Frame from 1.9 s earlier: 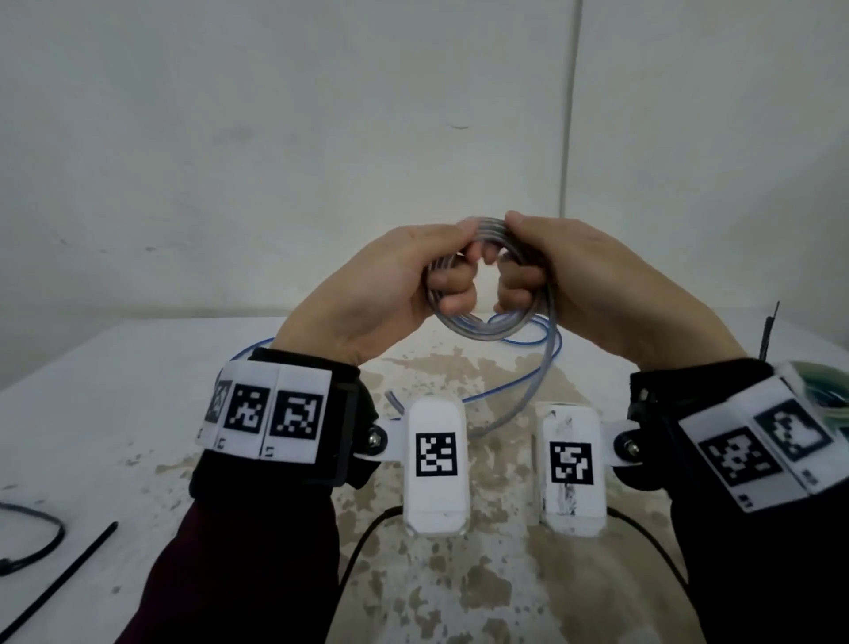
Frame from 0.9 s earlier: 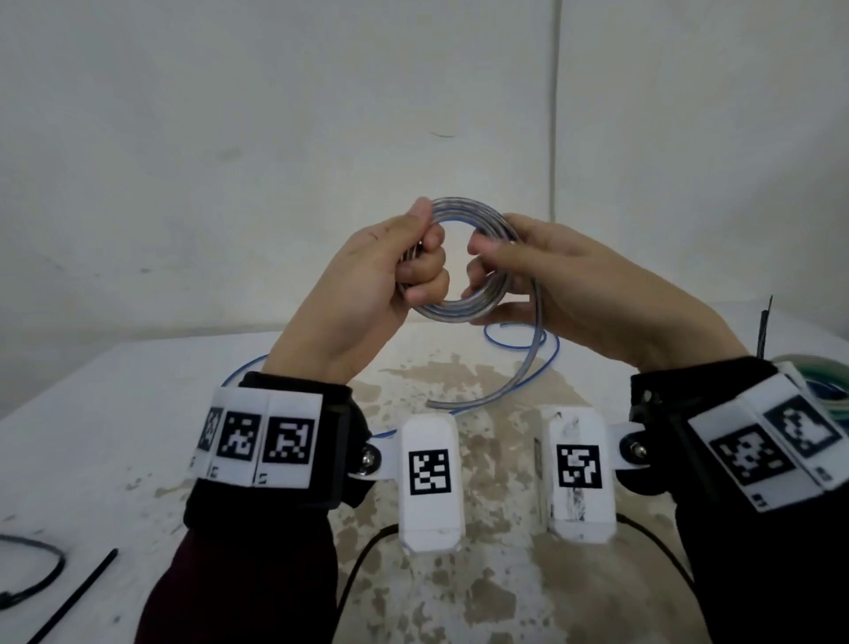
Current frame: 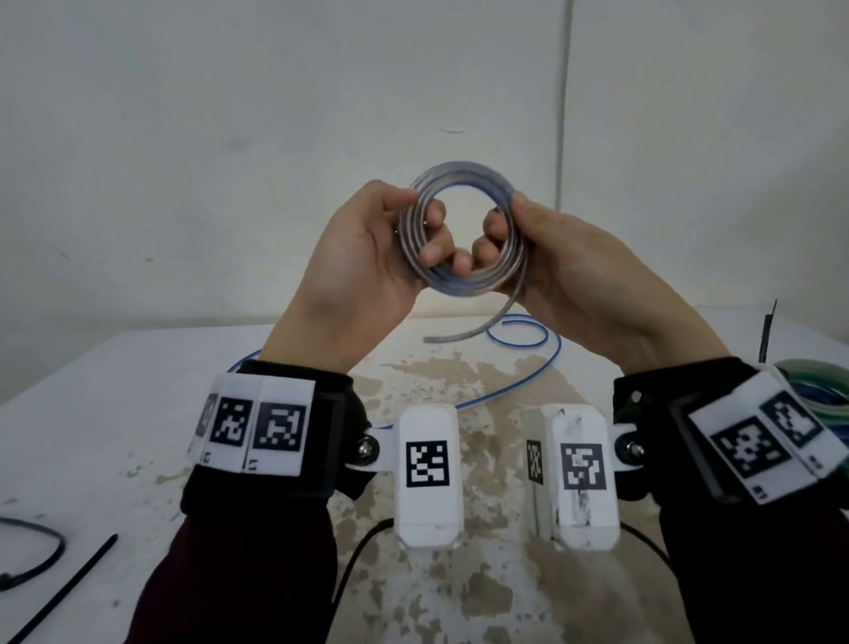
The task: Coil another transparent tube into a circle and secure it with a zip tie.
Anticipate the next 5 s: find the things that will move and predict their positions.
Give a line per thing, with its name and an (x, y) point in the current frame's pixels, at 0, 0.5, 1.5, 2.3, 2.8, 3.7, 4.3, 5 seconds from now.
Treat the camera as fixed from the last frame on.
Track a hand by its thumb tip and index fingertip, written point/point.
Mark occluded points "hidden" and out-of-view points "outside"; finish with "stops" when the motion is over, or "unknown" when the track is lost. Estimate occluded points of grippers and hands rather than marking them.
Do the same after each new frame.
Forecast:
transparent tube: (463, 230) (451, 255) (472, 302) (423, 288) (226, 456) (408, 349) (474, 332) (463, 327)
black zip tie: (62, 591) (62, 591) (62, 591) (62, 591) outside (335, 241) (466, 285) (459, 305)
left hand: (414, 199)/(432, 226) (419, 193)/(424, 240) (466, 237)/(464, 287) (359, 236)/(402, 297) (82, 555)/(36, 560) (373, 285)/(366, 277) (448, 241)/(454, 249) (460, 251)/(456, 279)
right hand: (508, 197)/(494, 236) (493, 219)/(455, 250) (490, 239)/(481, 257) (455, 234)/(447, 272) (243, 372)/(235, 430) (421, 264)/(425, 325) (488, 261)/(493, 316) (468, 254)/(467, 311)

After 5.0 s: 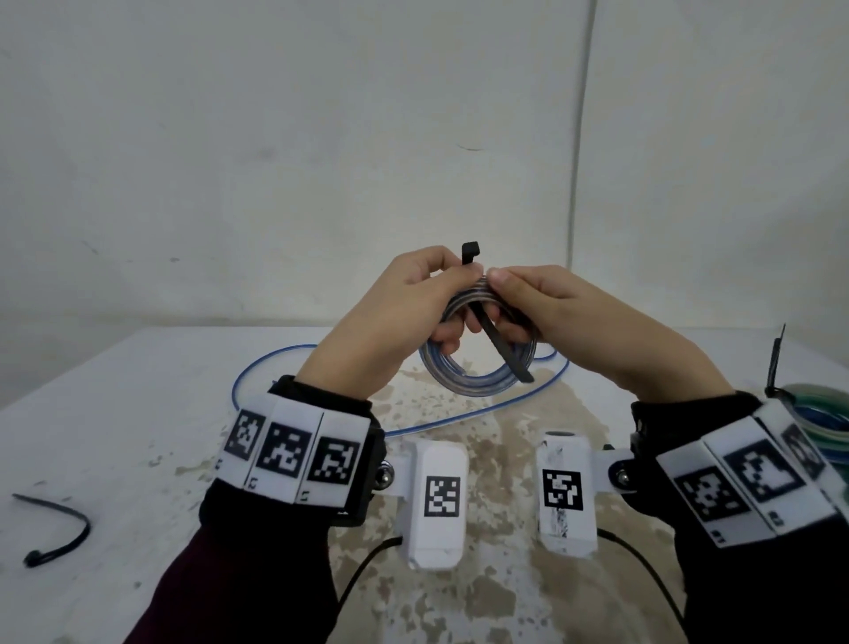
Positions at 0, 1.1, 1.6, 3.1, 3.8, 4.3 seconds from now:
transparent tube: (479, 337) (460, 320) (469, 326) (467, 355) (467, 354) (472, 348)
black zip tie: (483, 316) (472, 275) (487, 282) (494, 284) (505, 273) (514, 262)
left hand: (479, 265)/(474, 291) (447, 247)/(473, 257) (459, 251)/(479, 268) (481, 277)/(500, 313) (485, 278)/(494, 300) (485, 270)/(501, 294)
right hand: (487, 268)/(483, 322) (471, 265)/(490, 304) (481, 267)/(488, 305) (509, 229)/(490, 252) (493, 263)/(502, 269) (499, 249)/(521, 258)

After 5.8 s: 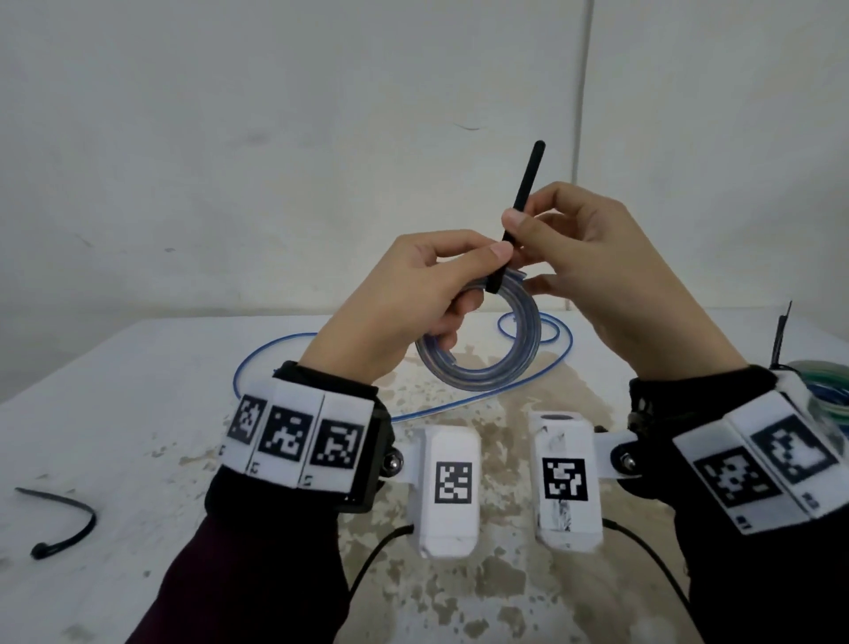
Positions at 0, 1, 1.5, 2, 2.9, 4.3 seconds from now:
transparent tube: (479, 332) (470, 336) (462, 323) (498, 309) (559, 288) outside
black zip tie: (517, 215) (517, 224) (503, 212) (533, 202) (502, 215) outside
left hand: (506, 248)/(521, 271) (484, 259)/(504, 280) (475, 251)/(486, 263) (517, 244)/(523, 275) (474, 244)/(502, 257) (549, 403)/(565, 403)
right hand: (504, 215)/(516, 229) (500, 232)/(524, 241) (480, 224)/(516, 238) (509, 215)/(535, 228) (531, 274)/(524, 278) (820, 458)/outside

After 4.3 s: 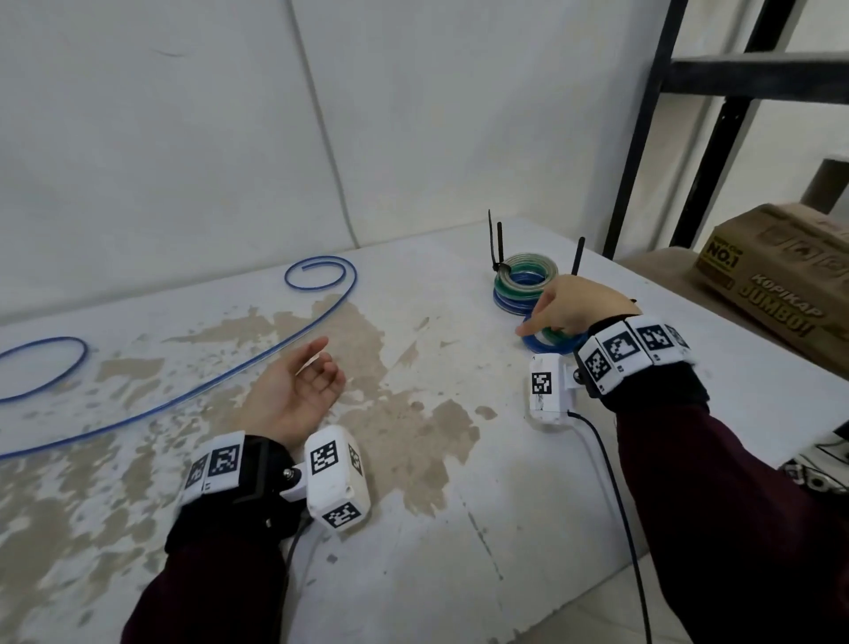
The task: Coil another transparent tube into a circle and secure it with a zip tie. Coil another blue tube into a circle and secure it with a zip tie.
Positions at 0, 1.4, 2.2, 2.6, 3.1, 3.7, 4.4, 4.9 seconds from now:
transparent tube: (554, 332) (502, 305) (502, 305) (502, 305) hidden hidden hidden hidden
blue tube: (146, 414) (154, 404) (264, 347) (220, 443) (192, 453) (234, 481) (251, 481) (218, 481)
left hand: (317, 346)/(329, 342) (254, 346)/(266, 341) (142, 249)/(180, 256) (109, 228)/(133, 248) (132, 226)/(136, 243) (85, 219)/(124, 214) (70, 218)/(78, 216) (108, 201)/(98, 206)
right hand: (515, 330)/(541, 321) (335, 279)/(342, 283) (279, 248)/(264, 242) (129, 196)/(142, 223) (123, 223)/(127, 230) (196, 209)/(199, 221) (198, 148)/(187, 186) (146, 131)/(127, 170)

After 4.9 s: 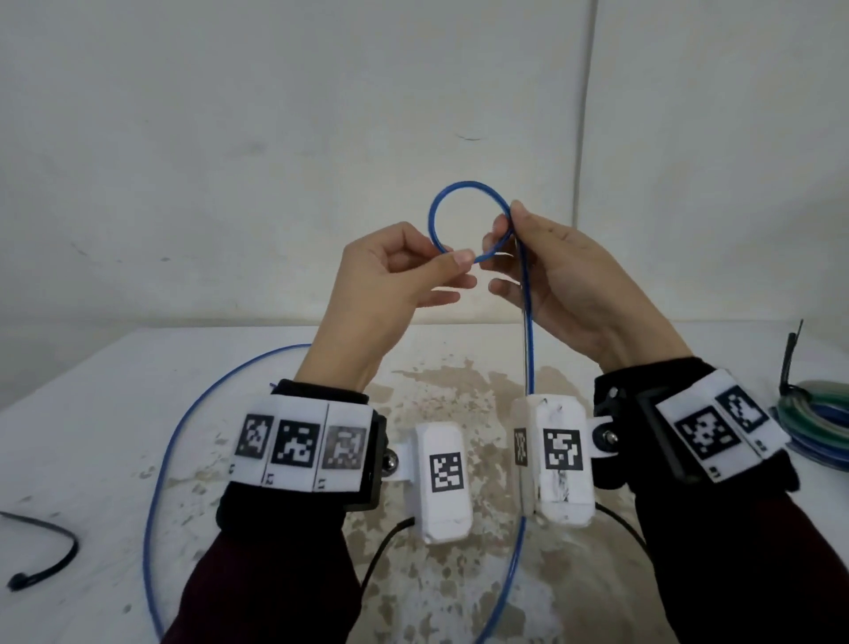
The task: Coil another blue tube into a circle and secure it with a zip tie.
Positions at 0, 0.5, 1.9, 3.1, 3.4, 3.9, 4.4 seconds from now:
blue tube: (512, 571) (529, 588) (482, 580) (464, 573) (449, 580) (441, 566) (496, 428)
left hand: (465, 258)/(451, 261) (468, 252)/(465, 314) (461, 258)/(478, 276) (445, 241)/(453, 271) (434, 226)/(444, 266) (445, 223)/(440, 276) (417, 198)/(412, 250)
right hand: (508, 202)/(490, 234) (486, 264)/(472, 245) (480, 232)/(483, 281) (466, 227)/(466, 278) (472, 229)/(466, 270) (470, 230)/(470, 276) (470, 218)/(447, 258)

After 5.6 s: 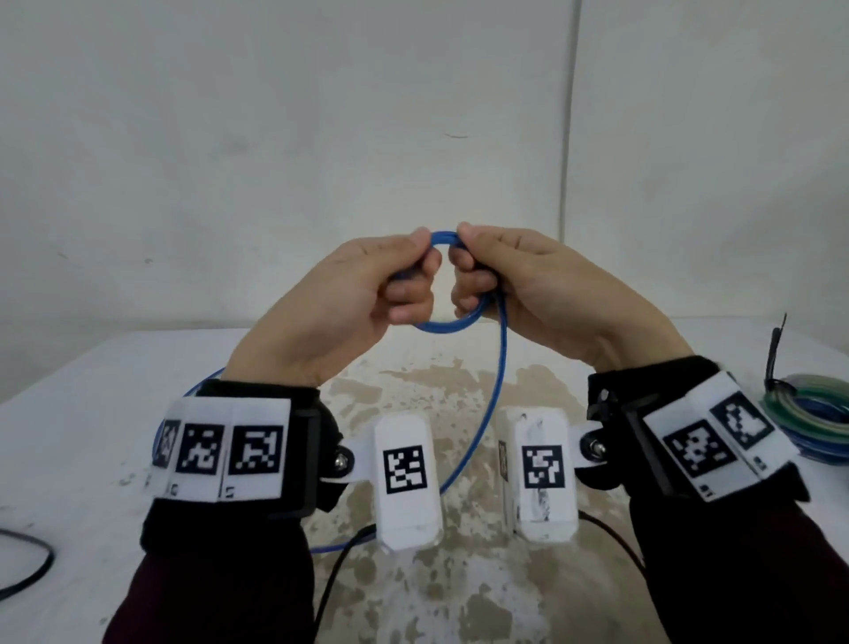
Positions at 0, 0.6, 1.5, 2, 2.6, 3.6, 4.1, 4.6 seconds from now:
blue tube: (491, 405) (493, 374) (491, 341) (478, 313) (476, 307) (465, 299) (440, 277) (429, 244)
left hand: (419, 224)/(428, 270) (416, 207)/(421, 260) (408, 193)/(393, 255) (440, 223)/(420, 274) (449, 227)/(433, 278) (446, 243)/(445, 285) (423, 218)/(429, 261) (397, 185)/(411, 236)
right hand: (460, 223)/(463, 264) (456, 229)/(451, 264) (455, 213)/(446, 257) (464, 207)/(477, 264) (461, 208)/(484, 262) (462, 218)/(472, 272) (461, 214)/(437, 266) (464, 199)/(440, 246)

